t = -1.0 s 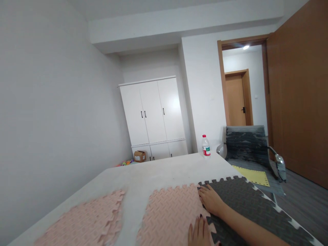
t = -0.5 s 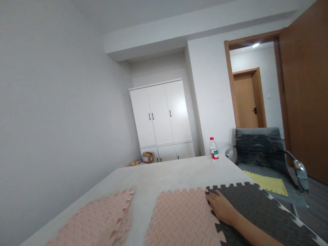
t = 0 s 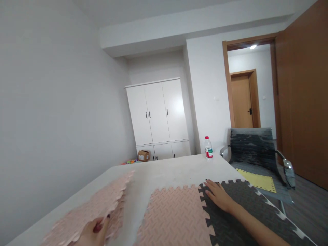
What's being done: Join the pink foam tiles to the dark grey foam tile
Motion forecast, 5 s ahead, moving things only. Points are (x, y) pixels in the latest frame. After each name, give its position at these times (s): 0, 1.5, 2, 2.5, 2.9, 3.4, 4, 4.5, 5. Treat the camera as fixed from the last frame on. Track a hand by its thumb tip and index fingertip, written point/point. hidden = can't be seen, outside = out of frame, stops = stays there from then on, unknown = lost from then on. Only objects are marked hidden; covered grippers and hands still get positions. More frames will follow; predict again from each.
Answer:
pink foam tile: hidden (205, 174) (210, 168) (216, 169) stops
right hand: (206, 191)/(204, 184) (238, 184)/(236, 180) (235, 173)/(232, 167) (240, 173)/(237, 169) (239, 178)/(238, 173) (242, 179)/(239, 177) (242, 180)/(238, 178) (237, 180)/(234, 180) (235, 181)/(233, 180)

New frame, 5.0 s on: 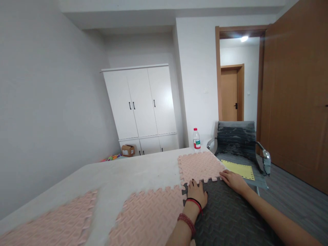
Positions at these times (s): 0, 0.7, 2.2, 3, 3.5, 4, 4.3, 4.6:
left hand: (207, 193)/(200, 181) (206, 191)/(200, 183) (208, 193)/(197, 184) (208, 196)/(198, 184) (208, 196)/(198, 183) (209, 197)/(187, 182) (210, 197)/(200, 180) (211, 192)/(206, 179)
right hand: (221, 176)/(219, 176) (218, 179)/(214, 180) (223, 185)/(222, 177) (227, 181)/(228, 175) stops

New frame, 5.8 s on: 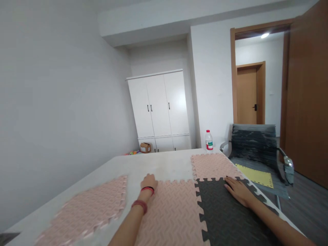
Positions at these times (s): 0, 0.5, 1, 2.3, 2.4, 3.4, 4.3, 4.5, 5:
pink foam tile: (91, 208) (90, 202) (90, 196) (174, 168) stops
right hand: (227, 188)/(225, 180) (226, 188)/(226, 180) (226, 189)/(226, 181) (223, 184)/(222, 180) (215, 181)/(213, 177) (198, 177)/(194, 170) (194, 174)/(193, 174) stops

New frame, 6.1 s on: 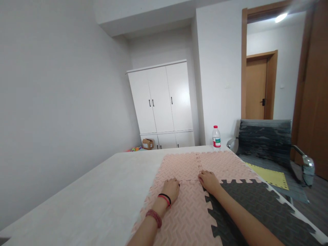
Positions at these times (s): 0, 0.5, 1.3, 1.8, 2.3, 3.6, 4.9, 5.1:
pink foam tile: (227, 165) (227, 165) (220, 165) (218, 161) stops
pink foam tile: (180, 210) (180, 210) (178, 199) (189, 185) stops
dark grey foam tile: (255, 209) (255, 209) (239, 204) (233, 192) stops
left hand: (182, 188)/(180, 187) (189, 191)/(186, 186) unknown
right hand: (200, 178)/(199, 179) (202, 178)/(198, 175) (242, 165)/(243, 164) (237, 162)/(238, 166) (235, 161)/(237, 166) (234, 161)/(238, 166) (232, 159)/(236, 163) (231, 158)/(235, 161)

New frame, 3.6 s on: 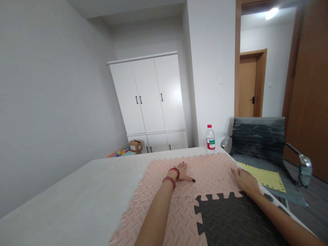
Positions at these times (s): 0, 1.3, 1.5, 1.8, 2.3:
pink foam tile: (174, 221) (174, 221) (174, 221) (174, 221) outside
dark grey foam tile: (236, 221) (236, 221) (236, 221) (236, 221) outside
right hand: (233, 169)/(237, 175) (230, 167)/(235, 170) (229, 165)/(233, 167) (232, 163)/(233, 159) outside

